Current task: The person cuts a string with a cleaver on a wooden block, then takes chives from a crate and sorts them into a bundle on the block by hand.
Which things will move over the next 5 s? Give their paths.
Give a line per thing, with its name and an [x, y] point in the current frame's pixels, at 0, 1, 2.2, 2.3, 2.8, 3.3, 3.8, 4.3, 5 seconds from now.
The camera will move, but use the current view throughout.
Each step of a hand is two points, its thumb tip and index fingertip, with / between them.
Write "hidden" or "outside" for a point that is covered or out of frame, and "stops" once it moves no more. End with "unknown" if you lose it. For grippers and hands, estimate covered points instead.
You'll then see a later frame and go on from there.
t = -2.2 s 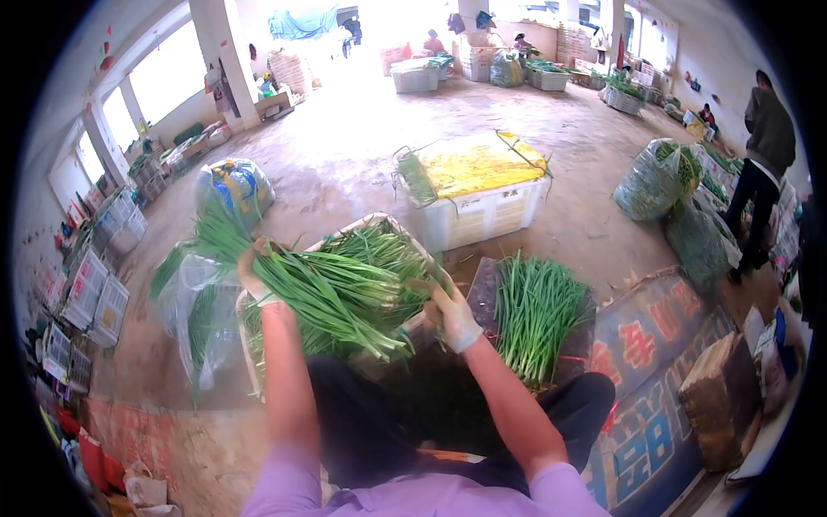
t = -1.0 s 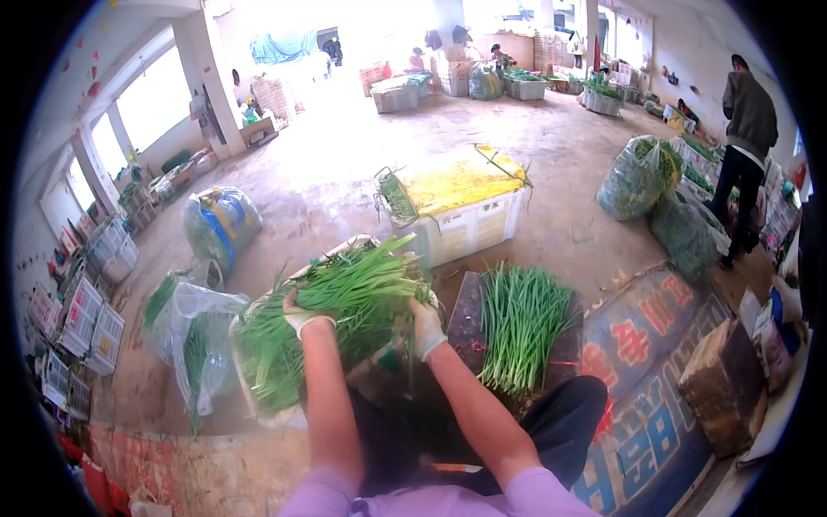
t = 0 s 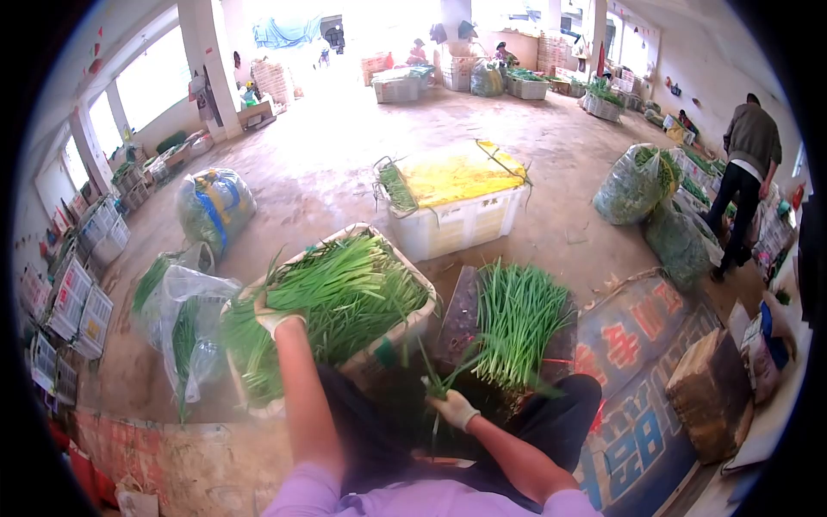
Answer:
bunch of green chives: [308, 292] [336, 296] [338, 313] [340, 313] [330, 318] [342, 328] [339, 317] [341, 321] [310, 327]
stray chive stalk: hidden hidden hidden hidden hidden hidden hidden [412, 338] [463, 363]
left hand: [262, 291]/[268, 284] [288, 286]/[298, 282] [287, 296]/[302, 292] [288, 296]/[303, 292] [279, 297]/[291, 298] [301, 305]/[305, 286] [327, 312]/[331, 288] [330, 313]/[333, 292] [275, 303]/[274, 294]
right hand: [429, 399]/[428, 396] [381, 321]/[374, 322] [439, 322]/[440, 315] [437, 321]/[436, 316] [457, 323]/[456, 321] [419, 335]/[423, 323] [416, 365]/[422, 349] [419, 345]/[413, 344] [535, 327]/[526, 332]

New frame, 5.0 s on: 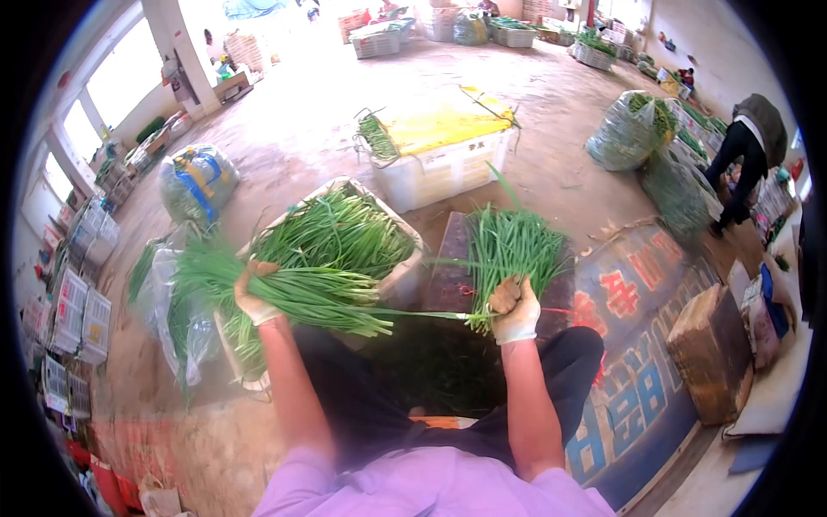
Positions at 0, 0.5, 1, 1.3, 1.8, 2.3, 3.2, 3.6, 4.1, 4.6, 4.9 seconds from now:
bunch of green chives: [287, 290] [295, 282] [335, 263] [303, 270] [295, 277] [300, 277] [308, 276] [306, 280] [302, 284] [288, 288] [323, 298]
single chive stalk: hidden hidden hidden hidden hidden hidden hidden hidden [405, 325] [488, 267] [474, 215]
left hand: [248, 269]/[247, 260] [264, 259]/[267, 250] [334, 263]/[342, 245] [279, 245]/[285, 237] [253, 253]/[258, 218] [267, 257]/[268, 255] [286, 267]/[284, 241] [257, 266]/[264, 261] [264, 263]/[263, 246] [255, 264]/[259, 260] [287, 271]/[293, 268]
right hand: [528, 274]/[519, 280] [505, 229]/[488, 225] [374, 283]/[376, 280] [418, 325]/[422, 318] [395, 333]/[394, 321] [409, 329]/[410, 319] [399, 320]/[402, 310] [406, 338]/[404, 329] [437, 346]/[437, 346] [580, 251]/[582, 250] [495, 242]/[501, 235]

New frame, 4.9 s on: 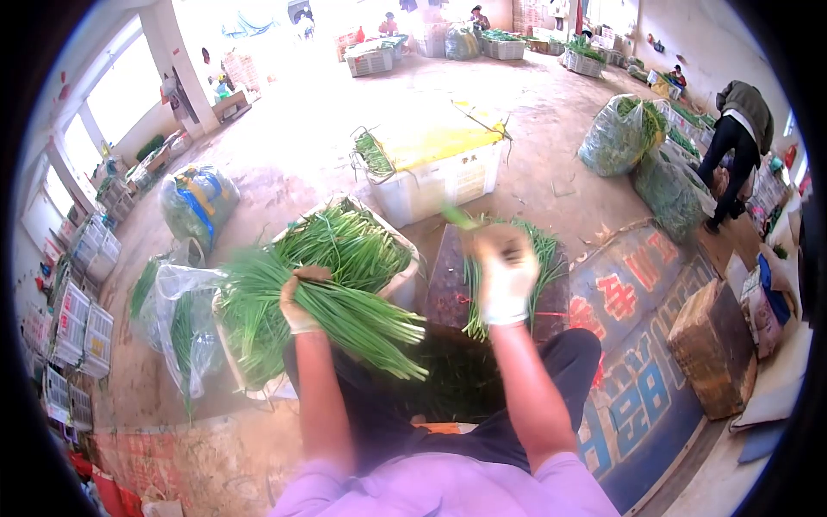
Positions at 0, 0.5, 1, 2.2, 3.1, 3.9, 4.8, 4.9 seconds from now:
bunch of green chives: [323, 305] [317, 301] [305, 295] [307, 296] [319, 289] [317, 292] [322, 299] [325, 300]
left hand: [289, 280]/[295, 277] [282, 272]/[287, 271] [270, 266]/[273, 268] [274, 269]/[279, 271] [272, 273]/[281, 271] [267, 272]/[275, 270] [281, 269]/[287, 274] [283, 271]/[290, 274]
right hand: [480, 244]/[486, 237] [440, 324]/[438, 314] [433, 333]/[422, 322] [438, 325]/[441, 315] [414, 327]/[408, 325] [436, 360]/[437, 355] [447, 309]/[447, 293] [434, 306]/[432, 289]

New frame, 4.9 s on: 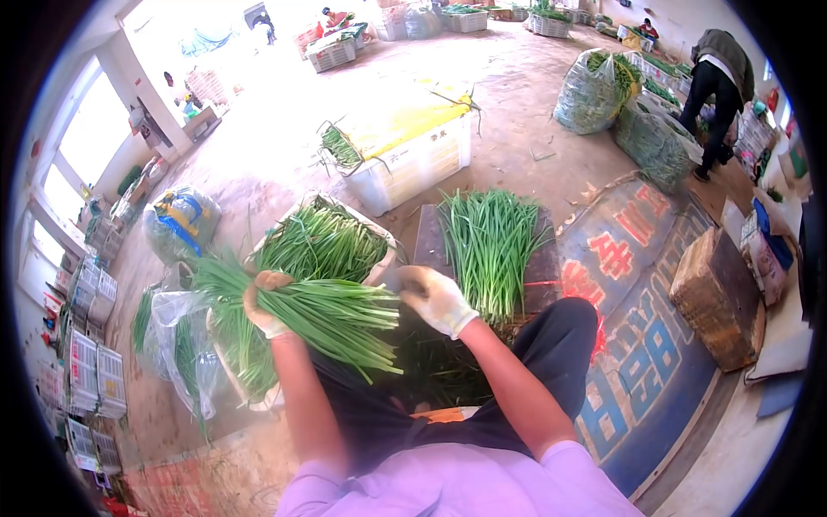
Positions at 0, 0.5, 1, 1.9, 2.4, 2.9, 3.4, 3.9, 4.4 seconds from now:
bunch of green chives: [297, 305] [295, 314] [301, 319] [339, 280] [492, 223] [489, 239] [493, 235] [501, 243] [498, 240]
left hand: [251, 284]/[259, 286] [248, 302]/[255, 298] [259, 308]/[258, 281] [335, 261]/[336, 240] [492, 196]/[492, 195] [484, 270]/[452, 274] [504, 272]/[464, 257] [488, 273]/[464, 262] [488, 273]/[463, 262]
right hand: [406, 295]/[402, 278] [408, 301]/[408, 296] [383, 311]/[381, 311] [368, 366]/[388, 292] [488, 287]/[510, 255] [484, 271]/[525, 258] [516, 262]/[528, 261] [527, 279]/[537, 275] [538, 261]/[543, 260]

